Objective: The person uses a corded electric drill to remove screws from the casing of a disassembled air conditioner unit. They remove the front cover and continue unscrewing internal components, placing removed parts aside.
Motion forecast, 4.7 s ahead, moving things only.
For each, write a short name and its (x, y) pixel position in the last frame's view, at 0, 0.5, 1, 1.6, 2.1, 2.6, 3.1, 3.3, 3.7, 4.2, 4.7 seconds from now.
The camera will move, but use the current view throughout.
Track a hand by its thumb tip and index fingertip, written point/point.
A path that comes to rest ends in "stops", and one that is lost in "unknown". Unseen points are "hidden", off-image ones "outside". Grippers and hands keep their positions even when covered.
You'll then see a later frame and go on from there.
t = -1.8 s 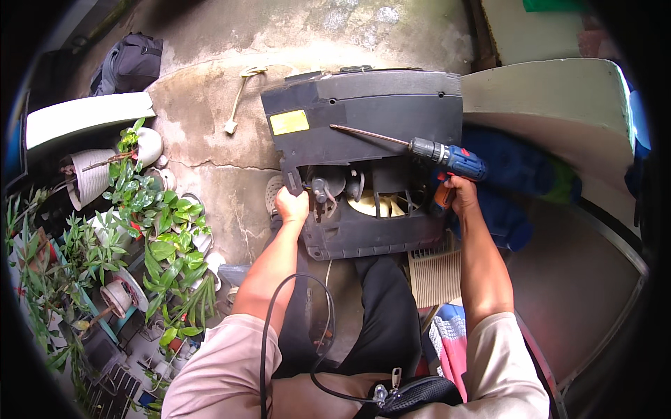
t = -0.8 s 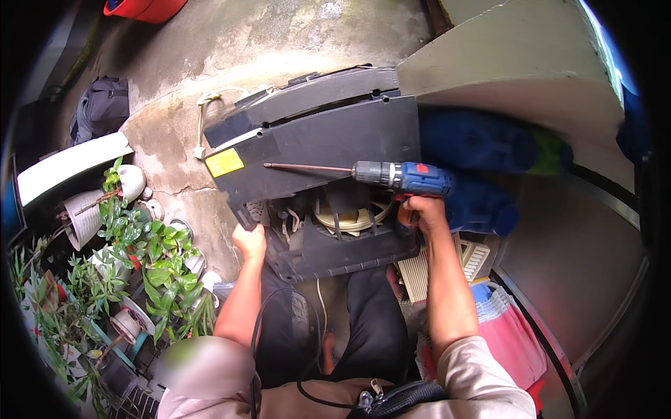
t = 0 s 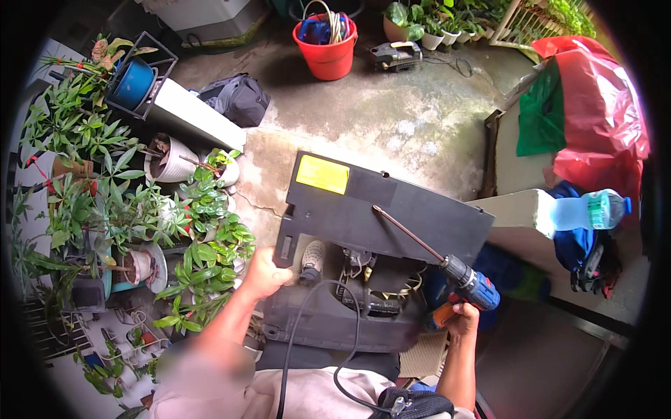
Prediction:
blue electric drill: (472, 286) (445, 327) (428, 377) (366, 319) (372, 332) (374, 326) (392, 392) (360, 410) (340, 402) (351, 405) (344, 407)
black plastic cover with yellow label: (372, 246) (147, 197) (465, 171) (491, 130) (456, 146) (514, 159) stops
clear water bottle with blue cap: (589, 211) (589, 211) (589, 211) (589, 211) (589, 211) (589, 211) (589, 211) (589, 211) (558, 175) (576, 194) (579, 200)
left hand: (289, 272)/(284, 271) (137, 243)/(133, 242) (270, 118)/(273, 111) (431, 108)/(432, 105) (410, 116)/(401, 112) (429, 157)/(427, 159) (553, 209)/(555, 182) (546, 215)/(550, 180) (549, 222)/(558, 193) (565, 235)/(569, 206) (560, 210)/(559, 192)
right hand: (458, 312)/(460, 282) (427, 344)/(428, 329) (410, 385)/(417, 375) (346, 323)/(355, 313) (356, 332)/(361, 323) (356, 327)/(364, 317) (375, 389)/(380, 385) (353, 402)/(358, 398) (344, 398)/(349, 396) stops

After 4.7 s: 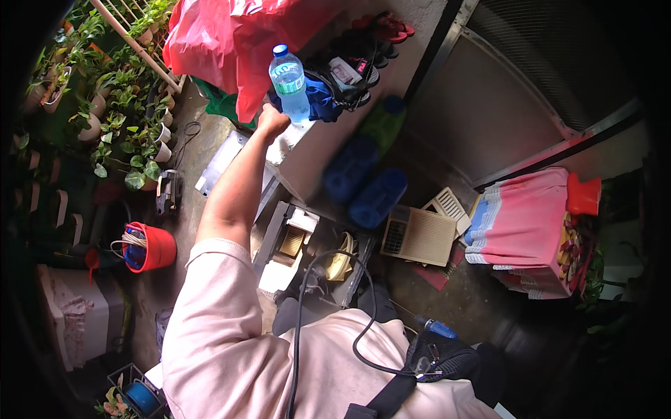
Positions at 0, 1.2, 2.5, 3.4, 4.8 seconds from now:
blue electric drill: (439, 329) (439, 328) (343, 277) stops
clear water bottle with blue cap: (289, 84) (294, 100) hidden hidden hidden
left hand: (282, 120)/(271, 113) (282, 137)/(281, 133) (326, 255)/(330, 254) stops
right hand: (426, 330)/(428, 325) (427, 340)/(429, 335) (343, 285)/(349, 273) stops

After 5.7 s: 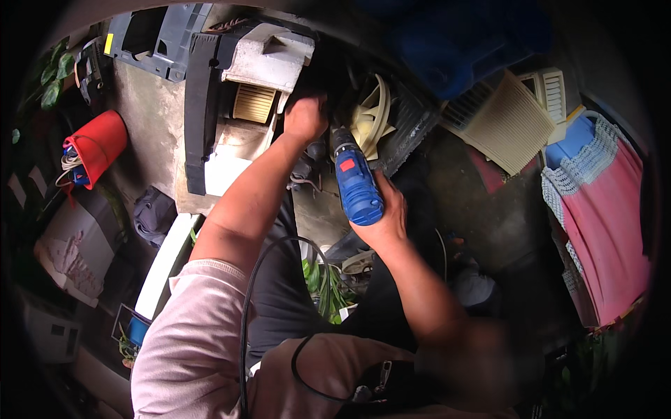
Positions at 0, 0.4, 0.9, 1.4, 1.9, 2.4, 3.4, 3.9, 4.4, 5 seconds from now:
blue electric drill: (354, 180) (366, 173) (361, 173) (367, 179) (439, 215) (412, 254) (347, 201) (347, 199) (343, 202) (349, 200)
left hand: (322, 111)/(325, 102) (326, 102)/(325, 90) (326, 106)/(329, 91) (329, 104)/(331, 98) (337, 108)/(342, 111) (311, 112)/(318, 111) (324, 121)/(332, 119) stops
right hand: (351, 191)/(366, 180) (357, 180)/(376, 168) (351, 192)/(370, 175) (355, 196)/(377, 176) (412, 236)/(414, 219) (385, 255)/(391, 244) (347, 210)/(357, 195) (348, 209)/(357, 195) (347, 209)/(356, 196) (342, 211)/(356, 198)

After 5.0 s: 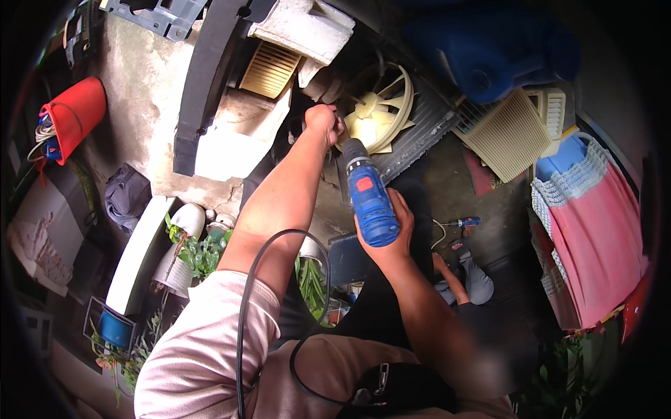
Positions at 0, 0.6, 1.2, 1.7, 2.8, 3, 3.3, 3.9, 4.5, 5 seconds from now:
blue electric drill: (370, 199) (375, 204) (472, 267) (472, 259) (236, 302) (227, 307) (206, 328) (167, 329) (99, 304) (73, 260)
left hand: (331, 107)/(334, 107) (334, 106)/(341, 102) (361, 122)/(357, 131) (274, 215)/(287, 221) (223, 265)/(224, 260) (199, 266)/(198, 260) (147, 286)/(141, 272) (65, 243)/(63, 239) (30, 247)/(28, 231) unknown
right hand: (360, 211)/(378, 198) (369, 212)/(385, 199) (437, 280)/(443, 267) (450, 273)/(457, 265) (244, 327)/(238, 309) (235, 332)/(230, 320) (219, 348)/(217, 347) (177, 347)/(180, 343) (98, 307)/(104, 309) (80, 297)/(80, 297)

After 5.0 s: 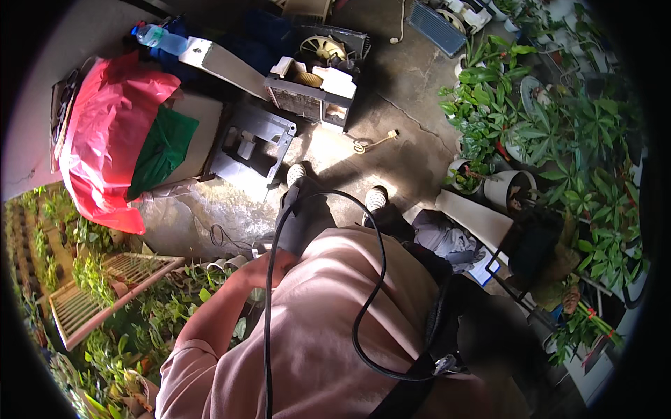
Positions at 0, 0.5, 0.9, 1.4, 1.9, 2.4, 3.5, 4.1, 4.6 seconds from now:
blue electric drill: (386, 198) (353, 222) (335, 208) (335, 183) (332, 178) (340, 181) stops
cream power cord with plug: (367, 145) (367, 145) (367, 145) (368, 141) (376, 115) (363, 133) (333, 156) stops
left hand: (295, 283)/(297, 271) (238, 205)/(241, 204) (310, 141)/(315, 135) (349, 133)/(347, 130) (363, 117)/(360, 119) (349, 130)/(343, 128) (346, 105)/(358, 102) (333, 81)/(345, 78) (329, 70)/(338, 64)
right hand: (445, 238)/(448, 242) (334, 226)/(327, 233) (322, 203)/(325, 202) (322, 179)/(323, 179) (323, 174)/(324, 173) (328, 178)/(329, 178) stops

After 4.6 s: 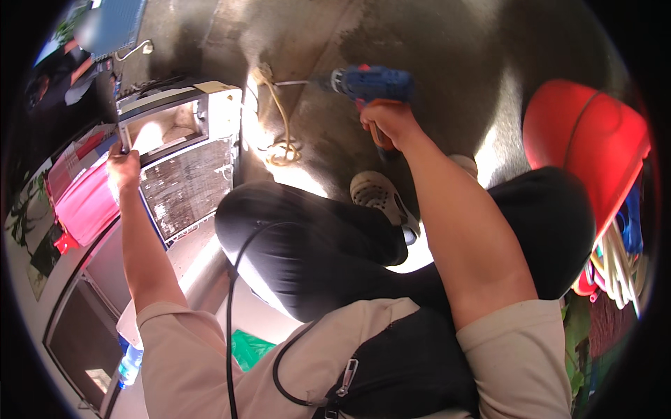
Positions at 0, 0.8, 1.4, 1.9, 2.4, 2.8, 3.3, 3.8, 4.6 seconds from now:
blue electric drill: (372, 85) (377, 109) (455, 146) (343, 146) (325, 135) (326, 140) (305, 139) (305, 120) (312, 93)
open air conditioner unit: (180, 157) (170, 160) (196, 135) (205, 137) stops
left hand: (130, 154)/(125, 141) (118, 156)/(117, 146) (131, 140)/(129, 126) (135, 138)/(131, 127) (134, 141)/(130, 126) stops
right hand: (363, 116)/(360, 114) (395, 101)/(393, 95) (451, 170)/(442, 141) (345, 150)/(336, 126) (327, 143)/(317, 120) (329, 140)/(320, 121) (312, 154)/(309, 125) (310, 144)/(303, 130) (331, 127)/(331, 125)

